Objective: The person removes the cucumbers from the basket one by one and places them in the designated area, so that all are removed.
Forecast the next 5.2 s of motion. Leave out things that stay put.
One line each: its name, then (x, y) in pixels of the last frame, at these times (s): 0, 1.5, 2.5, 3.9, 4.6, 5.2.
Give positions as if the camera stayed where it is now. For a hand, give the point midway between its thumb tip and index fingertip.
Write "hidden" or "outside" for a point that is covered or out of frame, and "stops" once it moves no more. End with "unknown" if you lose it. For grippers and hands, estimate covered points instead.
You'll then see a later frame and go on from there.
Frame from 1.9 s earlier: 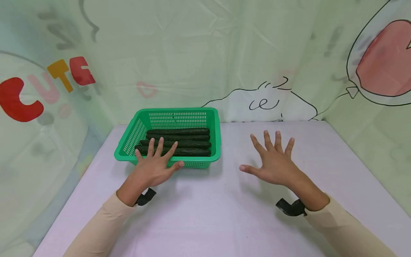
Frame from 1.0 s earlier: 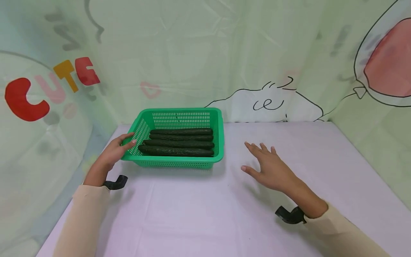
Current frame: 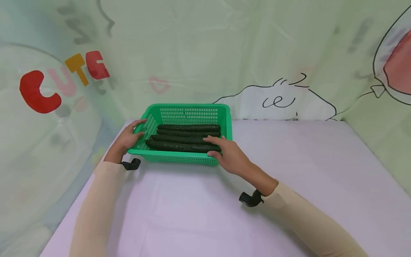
right hand: (216, 146) (202, 136) (201, 142) (201, 140) stops

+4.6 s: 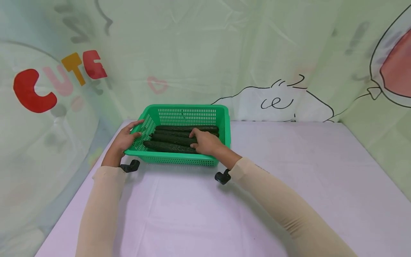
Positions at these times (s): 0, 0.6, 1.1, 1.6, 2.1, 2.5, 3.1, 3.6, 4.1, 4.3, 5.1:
dark green cucumber: (184, 141) (185, 139) (186, 139) (183, 132) (190, 127) (211, 122) (251, 114) (263, 117) (261, 126) stops
right hand: (199, 142) (199, 139) (201, 136) (203, 128) (211, 124) (241, 120) (281, 114) (290, 116) (283, 124) (282, 127) (279, 128)

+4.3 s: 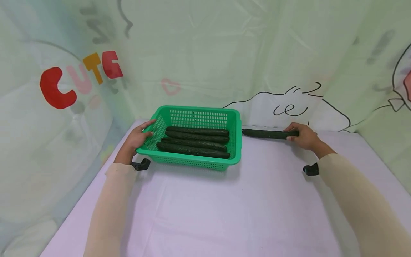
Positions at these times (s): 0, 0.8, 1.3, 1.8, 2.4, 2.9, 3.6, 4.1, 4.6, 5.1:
right hand: (295, 134) (291, 135) (284, 126) (234, 132) (210, 150) stops

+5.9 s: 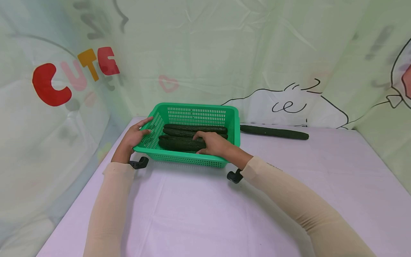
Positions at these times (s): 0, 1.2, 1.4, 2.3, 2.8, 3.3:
dark green cucumber: (193, 145) (195, 143) (195, 143) (196, 137) (196, 133) (204, 131)
right hand: (204, 147) (208, 143) (208, 142) (211, 131) (213, 129) (221, 128)

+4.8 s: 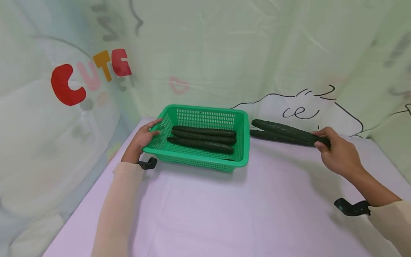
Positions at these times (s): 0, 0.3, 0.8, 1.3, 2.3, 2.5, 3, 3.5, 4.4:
dark green cucumber: hidden (296, 136) (290, 142) (284, 144) (284, 143) (284, 143) (284, 143) (284, 144) (287, 145)

